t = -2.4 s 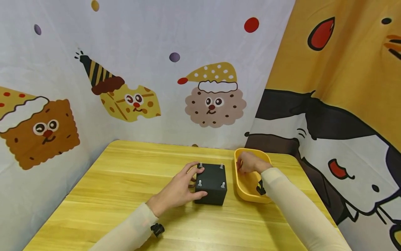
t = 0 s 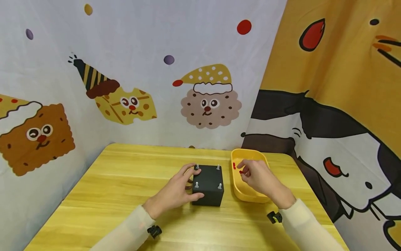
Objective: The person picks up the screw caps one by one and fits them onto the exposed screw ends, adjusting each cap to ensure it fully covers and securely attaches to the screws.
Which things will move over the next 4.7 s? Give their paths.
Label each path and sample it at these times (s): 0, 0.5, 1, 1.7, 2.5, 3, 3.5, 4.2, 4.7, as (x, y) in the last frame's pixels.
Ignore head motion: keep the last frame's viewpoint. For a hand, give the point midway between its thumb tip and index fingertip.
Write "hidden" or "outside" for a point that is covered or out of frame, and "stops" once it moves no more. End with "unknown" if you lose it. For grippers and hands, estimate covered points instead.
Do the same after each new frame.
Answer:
small red screw cap: (241, 172) (240, 176) (238, 176) (232, 180) (228, 181) (226, 182) (223, 181) stops
right hand: (242, 173) (240, 179) (238, 180) (233, 181) (228, 185) (227, 185) (224, 184) stops

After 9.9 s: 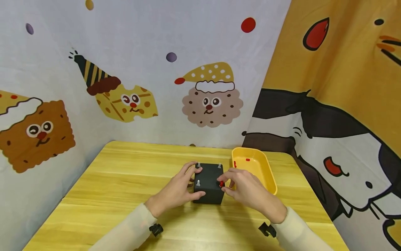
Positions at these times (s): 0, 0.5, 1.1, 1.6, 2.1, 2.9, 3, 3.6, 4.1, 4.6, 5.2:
right hand: (222, 187) (222, 186) (228, 174) (235, 168) (239, 164) (241, 162) (240, 162) (239, 162) (238, 162) stops

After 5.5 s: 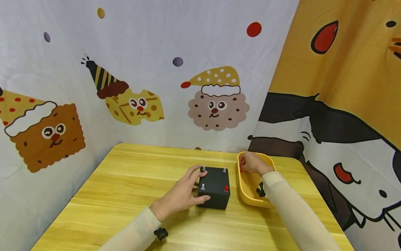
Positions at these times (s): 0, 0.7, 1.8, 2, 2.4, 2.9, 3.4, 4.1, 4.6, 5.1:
small red screw cap: (241, 167) (241, 167) (243, 164) (245, 164) (246, 165) (247, 168) (246, 171) (245, 172) (244, 174) (242, 175)
right hand: (242, 168) (242, 168) (245, 167) (246, 167) (247, 167) (246, 169) (246, 172) (247, 175) (245, 177) (243, 178)

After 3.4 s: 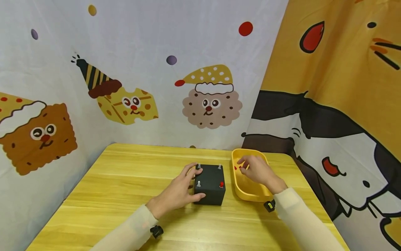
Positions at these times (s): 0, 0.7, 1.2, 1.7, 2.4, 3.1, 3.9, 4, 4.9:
small red screw cap: (241, 167) (239, 168) (238, 170) (236, 171) (234, 173) (229, 173) (218, 177) (216, 179) (208, 181)
right hand: (241, 168) (241, 171) (239, 173) (238, 174) (235, 175) (229, 176) (219, 181) (217, 182) (209, 183)

